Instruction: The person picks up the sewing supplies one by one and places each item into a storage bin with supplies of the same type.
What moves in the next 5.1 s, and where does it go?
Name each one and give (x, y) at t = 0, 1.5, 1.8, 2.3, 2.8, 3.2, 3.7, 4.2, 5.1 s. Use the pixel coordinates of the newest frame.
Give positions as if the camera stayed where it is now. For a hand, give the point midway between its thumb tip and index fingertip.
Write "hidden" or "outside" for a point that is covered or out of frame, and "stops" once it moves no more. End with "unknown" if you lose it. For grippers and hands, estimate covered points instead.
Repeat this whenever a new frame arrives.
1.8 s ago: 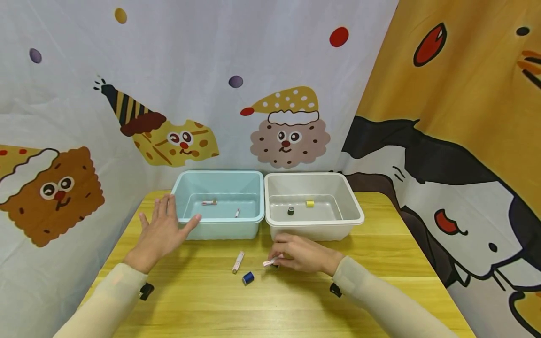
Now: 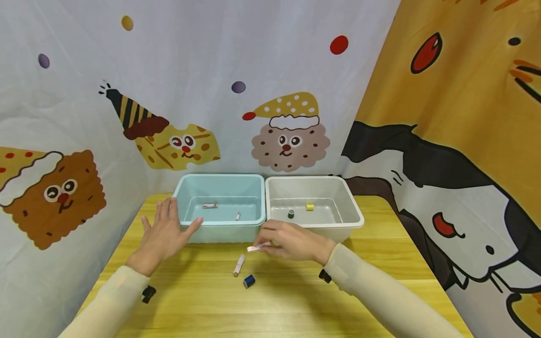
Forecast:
small pink and white sewing tool: (255, 248) (239, 205) (234, 198) (227, 186) (227, 180) (226, 178) (235, 205) stops
right hand: (259, 251) (242, 209) (237, 201) (231, 188) (229, 181) (229, 179) (232, 178) (233, 182) (240, 191)

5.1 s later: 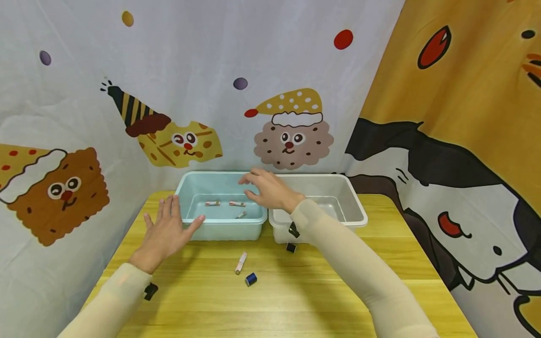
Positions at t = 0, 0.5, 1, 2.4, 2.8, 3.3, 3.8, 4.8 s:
right hand: (242, 189) (246, 202) (245, 218) (246, 247) (246, 254) (246, 262) (246, 275) (248, 283)

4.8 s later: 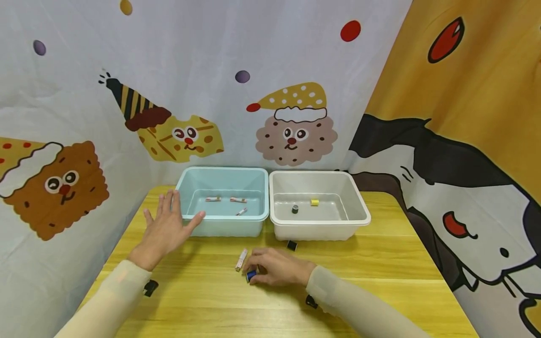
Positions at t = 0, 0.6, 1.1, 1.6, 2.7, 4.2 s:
blue thread spool: (251, 275) (252, 273) (254, 269) (258, 261) (264, 242) (280, 197)
right hand: (248, 280) (250, 278) (250, 274) (254, 264) (261, 245) (275, 199)

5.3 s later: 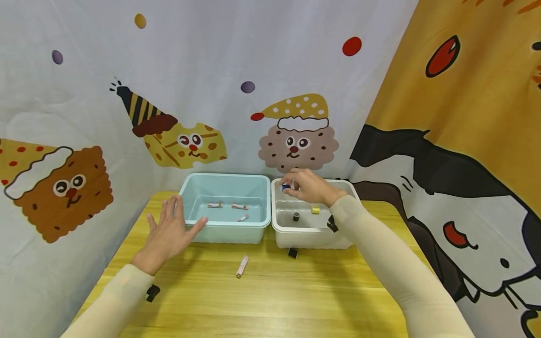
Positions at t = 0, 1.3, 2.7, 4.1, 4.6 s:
blue thread spool: (286, 188) (284, 214) stops
right hand: (282, 190) (286, 189) (294, 201) (296, 240) (292, 255)

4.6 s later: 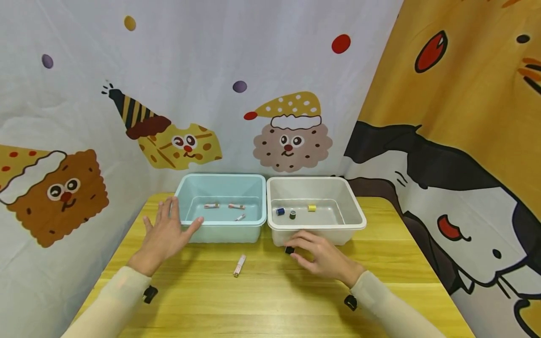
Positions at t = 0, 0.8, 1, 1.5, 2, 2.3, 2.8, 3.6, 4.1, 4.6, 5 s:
black thread spool: (290, 251) (291, 254) (291, 257) (290, 262) (290, 264) (290, 263) (290, 260) (291, 254) (291, 253) (290, 246) (291, 234)
right hand: (289, 252) (290, 261) (290, 263) (286, 267) (286, 268) (286, 268) (286, 265) (288, 259) (286, 258) (286, 251) (289, 239)

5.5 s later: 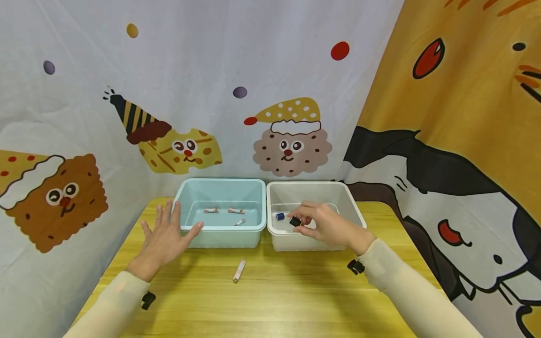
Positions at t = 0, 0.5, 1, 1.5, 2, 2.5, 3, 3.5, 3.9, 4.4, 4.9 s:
black thread spool: (295, 222) (297, 206) (299, 192) (300, 186) (303, 185) (288, 214) (288, 214) (288, 214) (288, 214) (288, 214) hidden
right hand: (292, 226) (295, 209) (297, 196) (298, 189) (301, 188) (305, 187) (303, 189) (299, 194) (296, 202) (289, 214) (277, 231)

